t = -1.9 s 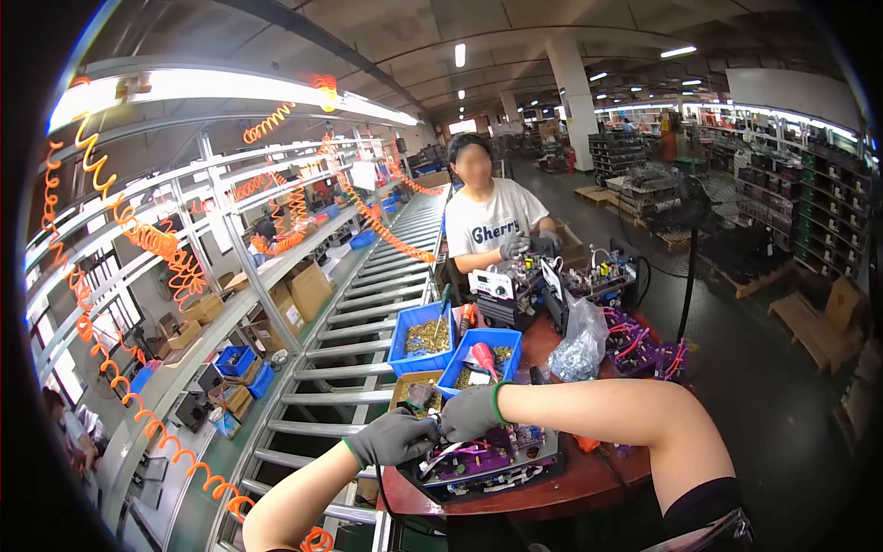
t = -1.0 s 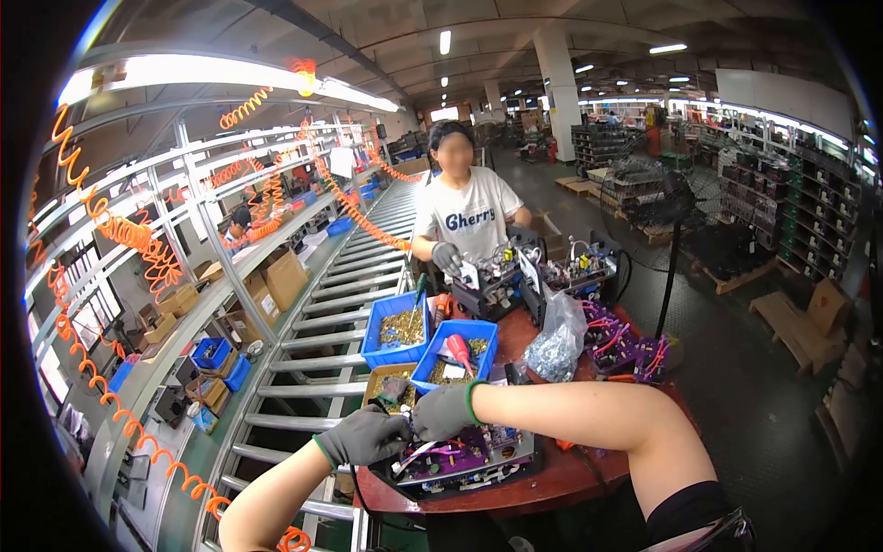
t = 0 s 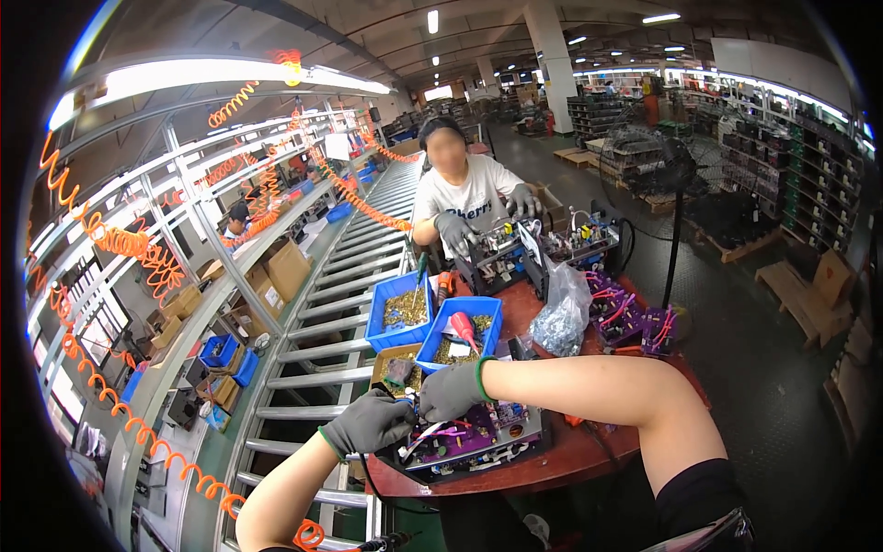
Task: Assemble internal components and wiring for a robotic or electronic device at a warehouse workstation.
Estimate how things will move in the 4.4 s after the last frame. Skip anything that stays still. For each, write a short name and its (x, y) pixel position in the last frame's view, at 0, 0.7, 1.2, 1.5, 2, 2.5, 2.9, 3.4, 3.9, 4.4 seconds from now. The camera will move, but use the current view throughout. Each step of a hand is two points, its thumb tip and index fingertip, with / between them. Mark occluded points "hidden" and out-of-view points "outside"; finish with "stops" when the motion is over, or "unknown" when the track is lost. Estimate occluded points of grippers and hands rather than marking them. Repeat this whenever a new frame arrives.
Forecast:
left hand: (410, 431)/(408, 424) (407, 436)/(405, 427) (406, 437)/(404, 427) (406, 437)/(405, 426) (406, 437)/(403, 426) (409, 435)/(407, 425) (408, 432)/(407, 423) (410, 429)/(409, 419) (300, 356)/(296, 327) (420, 439)/(423, 430)
right hand: (429, 418)/(435, 415) (425, 425)/(426, 419) (427, 425)/(427, 421) (428, 422)/(430, 419) (429, 422)/(431, 423) (431, 421)/(432, 420) (427, 419)/(428, 417) (429, 416)/(430, 413) (441, 377)/(432, 370) (498, 529)/(486, 520)

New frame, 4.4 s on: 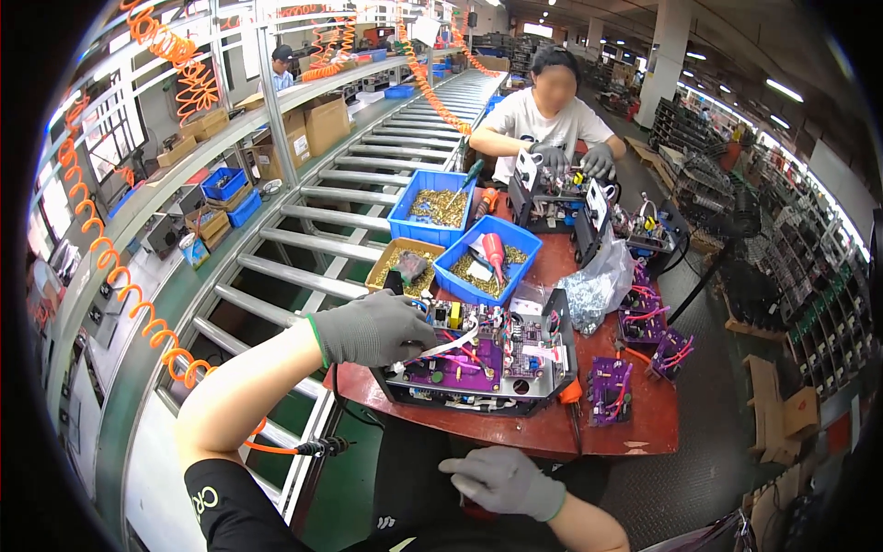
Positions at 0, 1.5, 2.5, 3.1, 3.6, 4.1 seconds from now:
left hand: (419, 353)/(426, 343) (447, 348)/(452, 337) (435, 374)/(473, 332) (428, 364)/(449, 348) (425, 349)/(438, 346) (433, 347)/(439, 341)
right hand: (459, 482)/(450, 468) (522, 438)/(516, 428) (519, 431)/(511, 421) (589, 406)/(565, 449) (509, 418)/(502, 427) (532, 415)/(521, 434)

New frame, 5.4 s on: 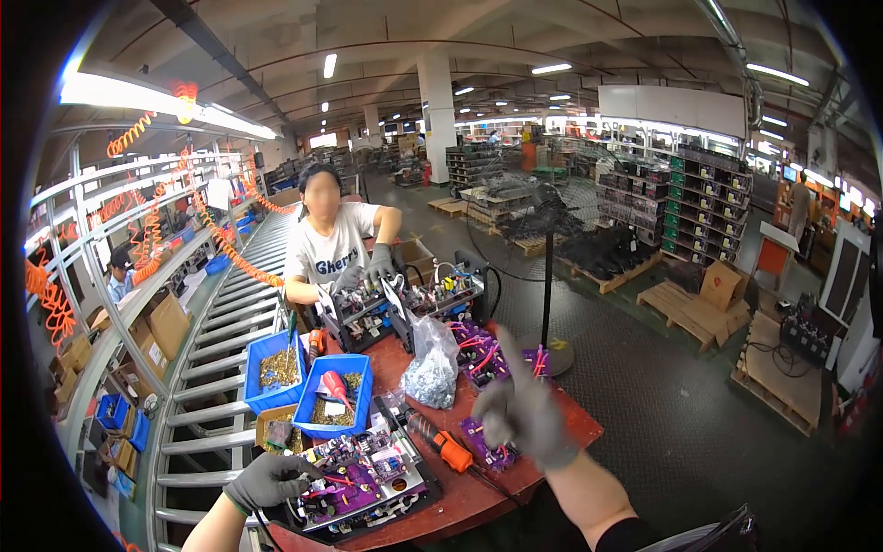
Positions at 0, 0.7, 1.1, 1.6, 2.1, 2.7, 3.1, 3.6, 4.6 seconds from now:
right hand: (530, 368)/(484, 349) (573, 402)/(557, 415) (545, 425)/(550, 441) (456, 371)/(453, 377) (454, 371)/(451, 379) (435, 371)/(432, 382) (435, 375)/(432, 386) (433, 381)/(431, 394) (447, 364)/(435, 383)

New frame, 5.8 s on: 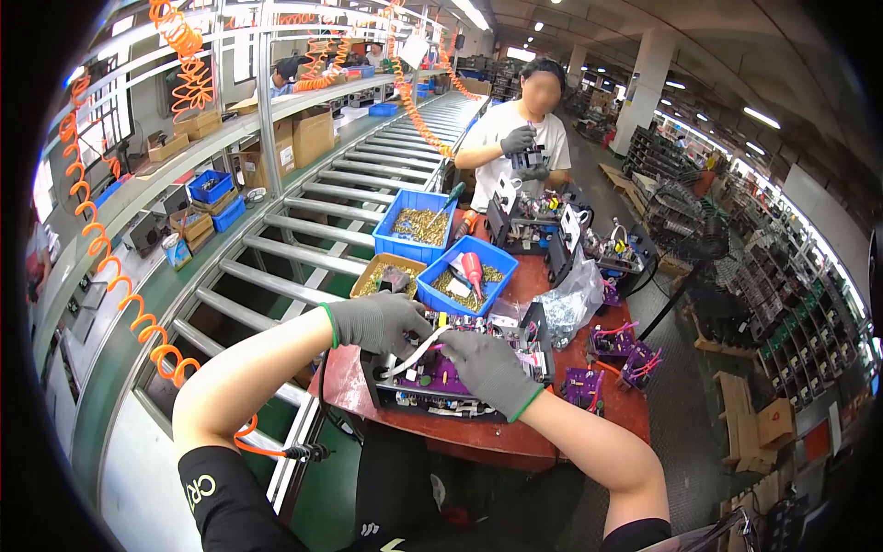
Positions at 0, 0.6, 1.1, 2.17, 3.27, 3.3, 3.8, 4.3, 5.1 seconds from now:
left hand: (414, 358)/(423, 346) (423, 359)/(431, 347) (423, 343)/(426, 337) (424, 325)/(424, 314) (421, 319)/(430, 305) (423, 319)/(432, 305) (427, 318)/(435, 303) (422, 314)/(427, 303) (420, 315)/(417, 306)
right hand: (440, 353)/(443, 341) (442, 329)/(436, 322) (441, 333)/(432, 320) (440, 321)/(426, 299) (564, 351)/(549, 361) (532, 348)/(523, 353) (428, 330)/(437, 325) (424, 331)/(430, 332) (415, 331)/(418, 323)

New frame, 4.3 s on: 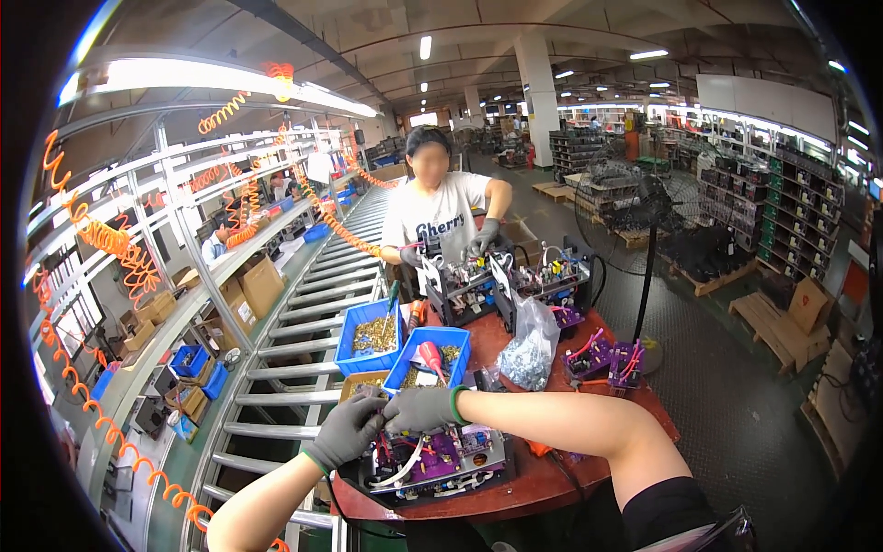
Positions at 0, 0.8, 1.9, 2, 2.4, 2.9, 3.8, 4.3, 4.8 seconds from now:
right hand: (391, 435)/(401, 432) (389, 436)/(392, 427) (387, 440)/(399, 429) (387, 439)/(399, 428) (393, 437)/(401, 425) (399, 433)/(406, 425) (386, 434)/(399, 427) (393, 432)/(403, 425) (390, 401)/(400, 389)

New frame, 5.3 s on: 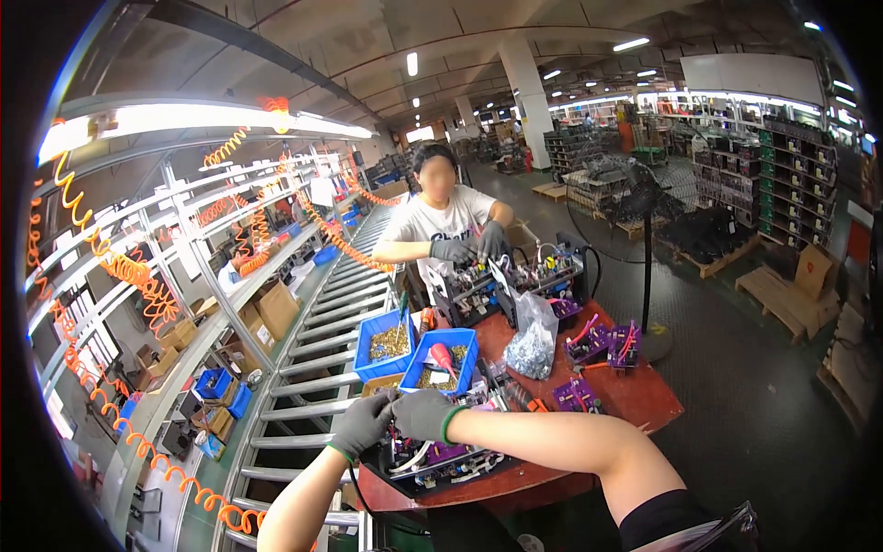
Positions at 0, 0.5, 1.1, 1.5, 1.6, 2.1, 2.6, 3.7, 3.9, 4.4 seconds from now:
left hand: (395, 406)/(392, 400) (396, 406)/(393, 404) (393, 407)/(388, 408) (387, 409)/(377, 417) (386, 410)/(376, 418) (391, 416)/(381, 422) (391, 415)/(381, 422) (399, 415)/(391, 417) stops
right hand: (403, 422)/(403, 412) (401, 430)/(410, 424) (555, 490)/(541, 484) (635, 454)/(639, 431) (640, 447)/(640, 428) (656, 438)/(652, 431) (653, 440)/(648, 436) (449, 402)/(442, 354) (452, 314)/(469, 281) (575, 211)/(612, 197)

